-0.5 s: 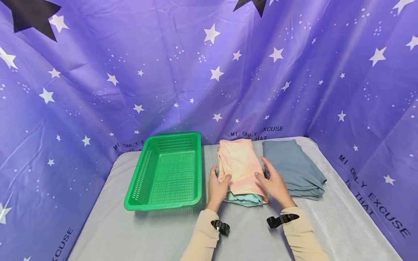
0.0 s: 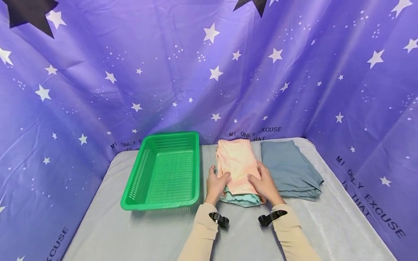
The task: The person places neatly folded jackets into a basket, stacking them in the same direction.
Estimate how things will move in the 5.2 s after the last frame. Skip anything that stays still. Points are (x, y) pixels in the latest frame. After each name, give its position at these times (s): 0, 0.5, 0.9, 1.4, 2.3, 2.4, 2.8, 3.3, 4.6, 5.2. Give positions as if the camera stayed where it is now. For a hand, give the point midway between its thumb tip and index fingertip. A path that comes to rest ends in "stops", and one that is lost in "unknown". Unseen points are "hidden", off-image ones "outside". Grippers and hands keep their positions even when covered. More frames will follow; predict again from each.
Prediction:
folded pink and teal jacket: (239, 171) (239, 171) (239, 171) (238, 172) (239, 174) (238, 175) (241, 177) (240, 173) (224, 165) (212, 163)
left hand: (224, 169) (227, 168) (228, 169) (229, 172) (229, 171) (230, 171) (231, 170) (231, 167) (213, 155) (204, 155)
right hand: (257, 167) (258, 165) (259, 166) (255, 170) (256, 169) (257, 169) (260, 169) (259, 165) (243, 156) (231, 153)

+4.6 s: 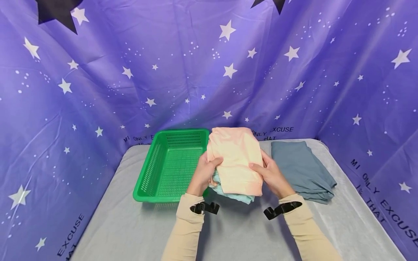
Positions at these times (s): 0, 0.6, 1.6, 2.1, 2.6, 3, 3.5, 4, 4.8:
folded pink and teal jacket: (235, 162) (223, 160) (198, 157) (189, 154) (185, 155) (182, 156) stops
left hand: (225, 153) (216, 152) (189, 148) (179, 147) (175, 148) (175, 150) stops
right hand: (254, 155) (243, 151) (216, 148) (205, 145) (200, 145) (197, 146) stops

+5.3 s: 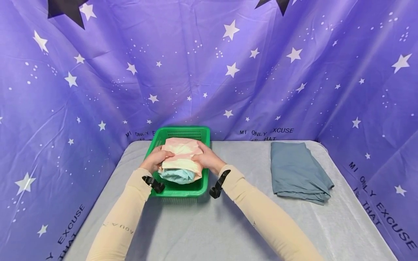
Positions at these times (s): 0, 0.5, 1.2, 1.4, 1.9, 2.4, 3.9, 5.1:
left hand: (172, 150) (175, 150) (182, 162) (182, 164) (180, 165) (177, 164) (180, 153) (259, 170)
right hand: (196, 150) (196, 154) (190, 167) (190, 169) (192, 175) (198, 179) (221, 163) (318, 168)

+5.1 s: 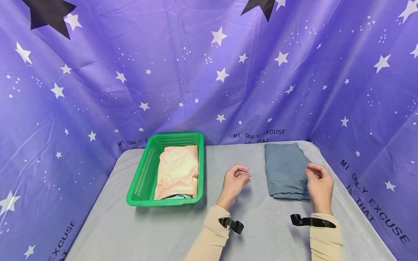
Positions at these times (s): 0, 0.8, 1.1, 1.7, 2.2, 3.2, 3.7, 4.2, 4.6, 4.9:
folded blue-grey jacket: (291, 171) (291, 171) (293, 172) (292, 173) (289, 173) (286, 174) (284, 174) (283, 173) (277, 169) (273, 166)
left hand: (253, 173) (274, 180) (276, 180) (278, 178) (276, 178) (276, 179) (274, 176) (272, 173) (267, 167) (263, 162)
right hand: (310, 168) (332, 180) (329, 180) (322, 179) (315, 183) (309, 178) (306, 176) (304, 175) (298, 171) (294, 167)

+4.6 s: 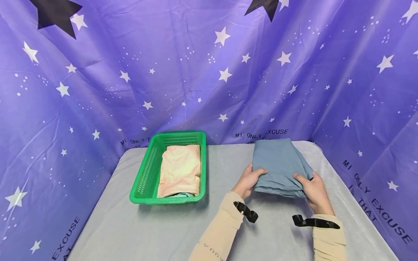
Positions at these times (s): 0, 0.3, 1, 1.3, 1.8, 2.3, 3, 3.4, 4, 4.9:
folded blue-grey jacket: (280, 168) (276, 166) (268, 162) (262, 159) (254, 156) (244, 155) (231, 154) (225, 154) (212, 153) (191, 153)
left hand: (269, 166) (265, 162) (257, 159) (252, 158) (243, 154) (233, 152) (218, 151) (212, 151) (198, 150) (177, 151)
right hand: (300, 171) (297, 167) (289, 163) (283, 160) (274, 156) (265, 155) (252, 157) (246, 155) (233, 154) (212, 155)

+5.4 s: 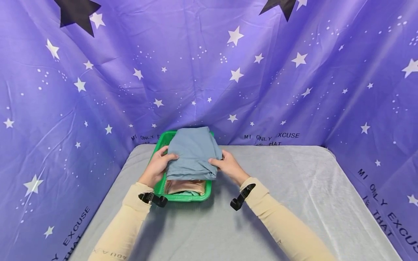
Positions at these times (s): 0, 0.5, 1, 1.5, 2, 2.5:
folded blue-grey jacket: (193, 154) (190, 156) (187, 157) (185, 161) (186, 163) (186, 164)
left hand: (179, 152) (175, 153) (174, 154) (172, 156) (182, 163) (183, 167)
right hand: (213, 158) (208, 160) (205, 162) (208, 165) (203, 172) (199, 180)

